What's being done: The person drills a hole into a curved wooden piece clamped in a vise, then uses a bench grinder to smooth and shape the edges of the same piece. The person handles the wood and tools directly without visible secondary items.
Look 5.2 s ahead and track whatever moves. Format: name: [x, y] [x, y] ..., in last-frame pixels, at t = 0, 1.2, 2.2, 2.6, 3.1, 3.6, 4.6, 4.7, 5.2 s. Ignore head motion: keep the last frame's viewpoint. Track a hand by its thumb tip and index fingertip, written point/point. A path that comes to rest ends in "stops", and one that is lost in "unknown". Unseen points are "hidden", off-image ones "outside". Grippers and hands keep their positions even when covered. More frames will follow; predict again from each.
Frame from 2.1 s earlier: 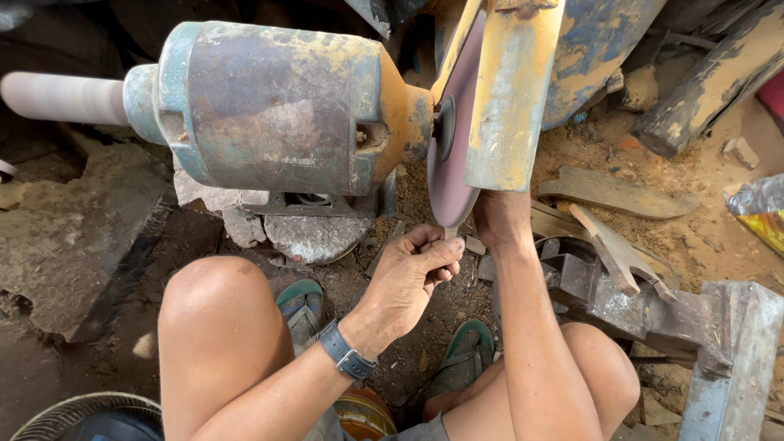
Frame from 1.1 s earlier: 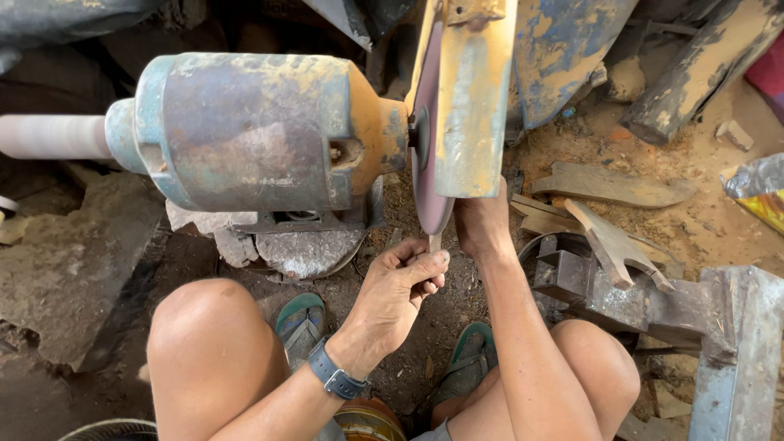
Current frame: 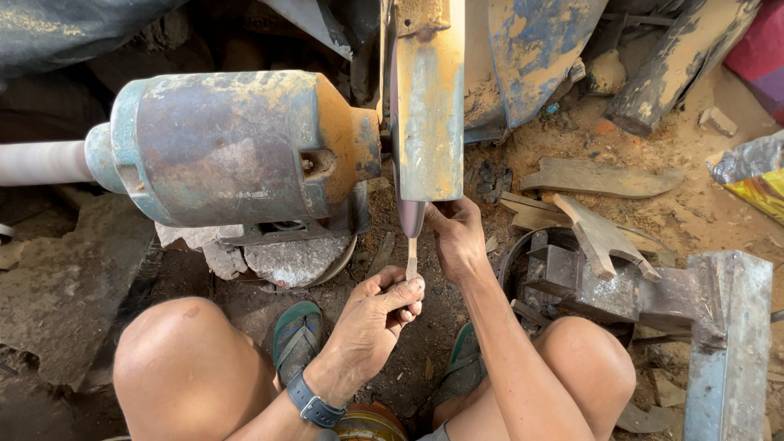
curved wooden piece: [413, 249] [441, 233] [420, 235] [419, 229] [420, 235] [416, 246] [413, 256] stops
left hand: [414, 281]/[415, 282] [450, 324]/[440, 304] [428, 241]/[421, 244] [424, 234]/[420, 237] [422, 241]/[418, 243] [417, 259]/[418, 265] [414, 290]/[416, 294] [414, 292]/[416, 296] [418, 310]/[421, 316]
right hand: [422, 202]/[419, 192] [465, 227]/[456, 190] [442, 149]/[433, 138] [446, 141]/[432, 131] [439, 154]/[433, 145] [432, 175]/[428, 166] [423, 211]/[416, 200] [422, 212]/[416, 199] [421, 229]/[422, 203]

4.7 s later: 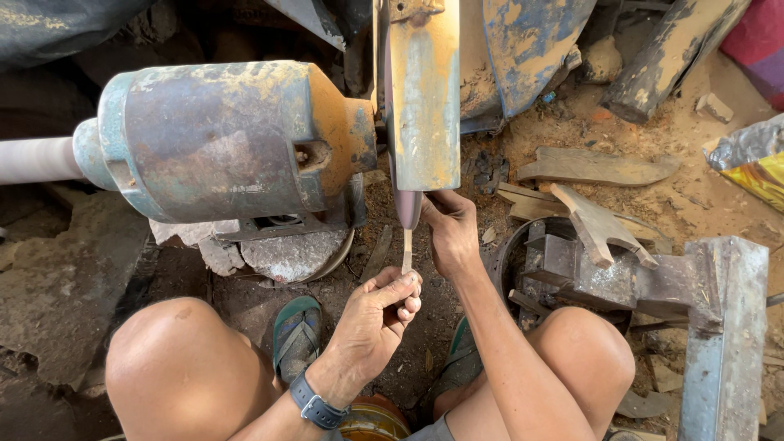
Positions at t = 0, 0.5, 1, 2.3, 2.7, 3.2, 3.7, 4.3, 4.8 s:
curved wooden piece: [408, 241] [411, 246] [436, 240] [423, 238] [427, 239] [445, 215] [439, 232] [432, 228] [431, 226]
left hand: [408, 276]/[411, 281] [412, 294]/[416, 300] [448, 330]/[442, 323] [436, 281]/[435, 277] [435, 260]/[435, 257] [467, 268]/[456, 247] [456, 257]/[453, 247] [439, 233]/[431, 253] [438, 228]/[433, 247]
right hand: [418, 197]/[413, 185] [417, 214]/[418, 188] [456, 237]/[459, 194] [433, 197]/[430, 176] [441, 184]/[431, 180] [474, 176]/[462, 161] [462, 169]/[458, 156] [457, 141]/[445, 129] [448, 142]/[443, 127]

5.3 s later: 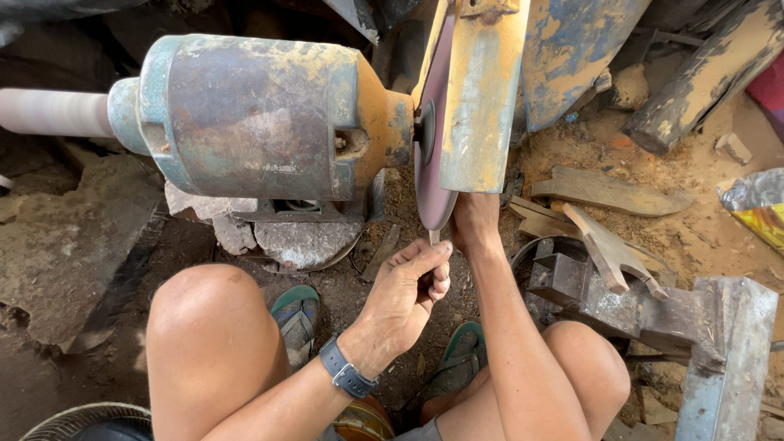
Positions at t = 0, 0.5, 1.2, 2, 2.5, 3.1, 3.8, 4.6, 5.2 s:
curved wooden piece: [435, 236] [428, 247] [425, 250] [484, 234] [496, 225] [508, 221] [534, 230] [478, 272] [444, 255]
left hand: [444, 245]/[433, 263] [437, 271]/[432, 286] [431, 296]/[426, 314] [447, 322]/[461, 317] outside [510, 429]/[492, 430] [469, 287]/[481, 300] [456, 326]/[454, 275] [440, 303]/[442, 258]
right hand: [462, 160]/[455, 152] [442, 193]/[433, 190] [431, 218]/[438, 196] [509, 247]/[500, 206] [519, 231]/[513, 205] [525, 234]/[529, 214] [530, 250]/[545, 230] [506, 264]/[508, 220] [455, 253]/[456, 214]

